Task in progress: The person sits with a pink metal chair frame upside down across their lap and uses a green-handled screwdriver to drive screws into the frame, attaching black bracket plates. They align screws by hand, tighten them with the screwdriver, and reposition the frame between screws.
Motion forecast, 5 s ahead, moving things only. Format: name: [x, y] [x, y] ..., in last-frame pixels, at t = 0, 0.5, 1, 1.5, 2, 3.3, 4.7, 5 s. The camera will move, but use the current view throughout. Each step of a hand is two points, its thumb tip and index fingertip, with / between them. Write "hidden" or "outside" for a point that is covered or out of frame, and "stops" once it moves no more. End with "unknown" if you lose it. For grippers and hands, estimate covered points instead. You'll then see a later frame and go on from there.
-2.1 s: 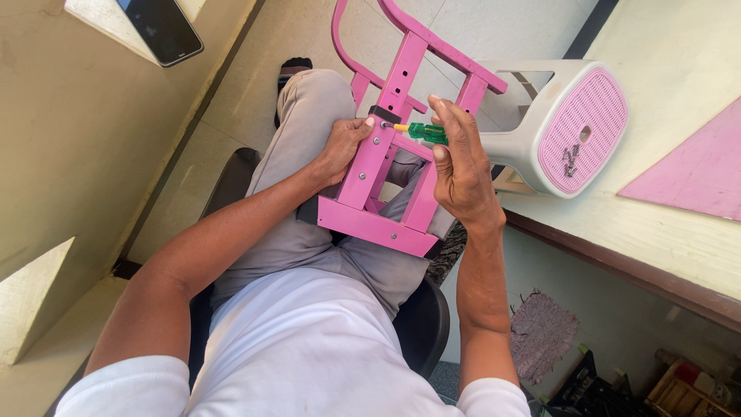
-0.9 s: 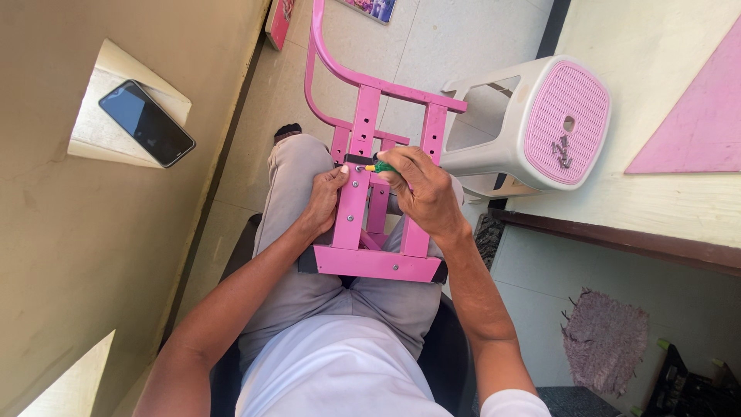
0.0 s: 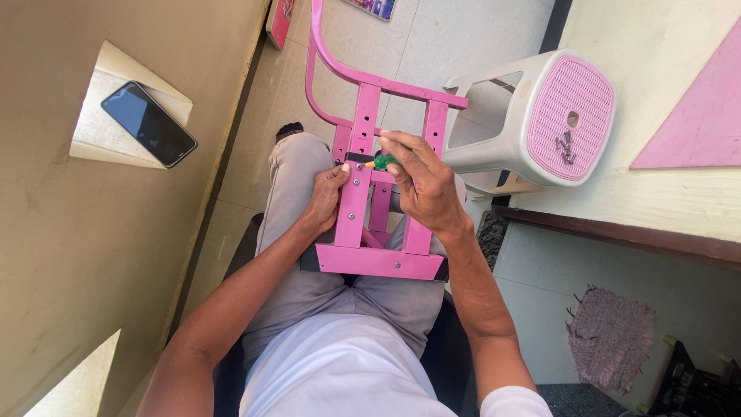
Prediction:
right hand: [385, 163]/[380, 138] [370, 175]/[375, 143] [376, 181]/[379, 155] [388, 167]/[379, 141] [385, 167]/[372, 148] [377, 168]/[370, 139] [378, 174]/[375, 152] [371, 159]/[381, 129]

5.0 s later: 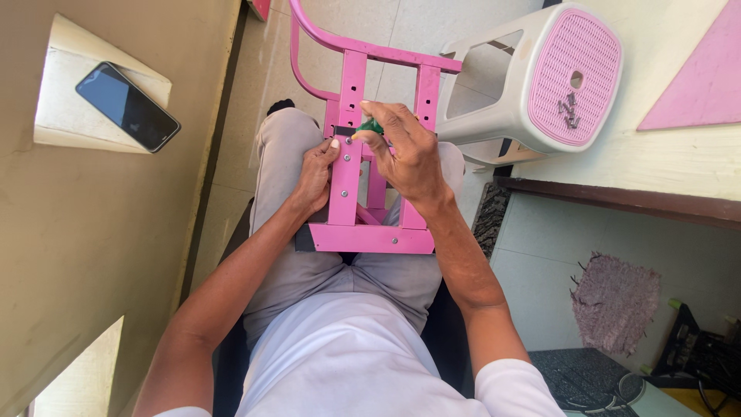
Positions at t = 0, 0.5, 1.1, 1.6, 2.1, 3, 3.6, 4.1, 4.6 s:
green-handled screwdriver: [368, 127] [371, 132] [365, 132] [363, 137] [361, 140] [359, 142] [366, 126] [368, 141] [368, 138]
right hand: [356, 134]/[364, 101] [357, 138]/[363, 114] [353, 144]/[357, 115] [353, 150]/[351, 123] [356, 152]/[347, 120] [349, 150]/[338, 128] [345, 137]/[361, 112] [359, 150]/[354, 132] [348, 138]/[359, 125]

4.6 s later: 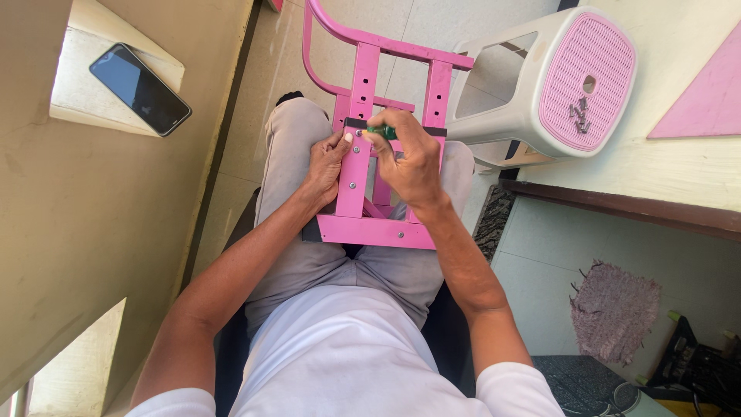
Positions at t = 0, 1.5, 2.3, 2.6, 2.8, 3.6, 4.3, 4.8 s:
green-handled screwdriver: [381, 132] [379, 136] [386, 127] [384, 128] [381, 136] [388, 125] [391, 118] [434, 124]
right hand: [361, 131]/[373, 118] [364, 140]/[369, 127] [367, 123]/[386, 108] [378, 134]/[378, 116] [370, 139]/[376, 121] [375, 122]/[387, 104] [383, 115]/[395, 96] [412, 124]/[416, 108]

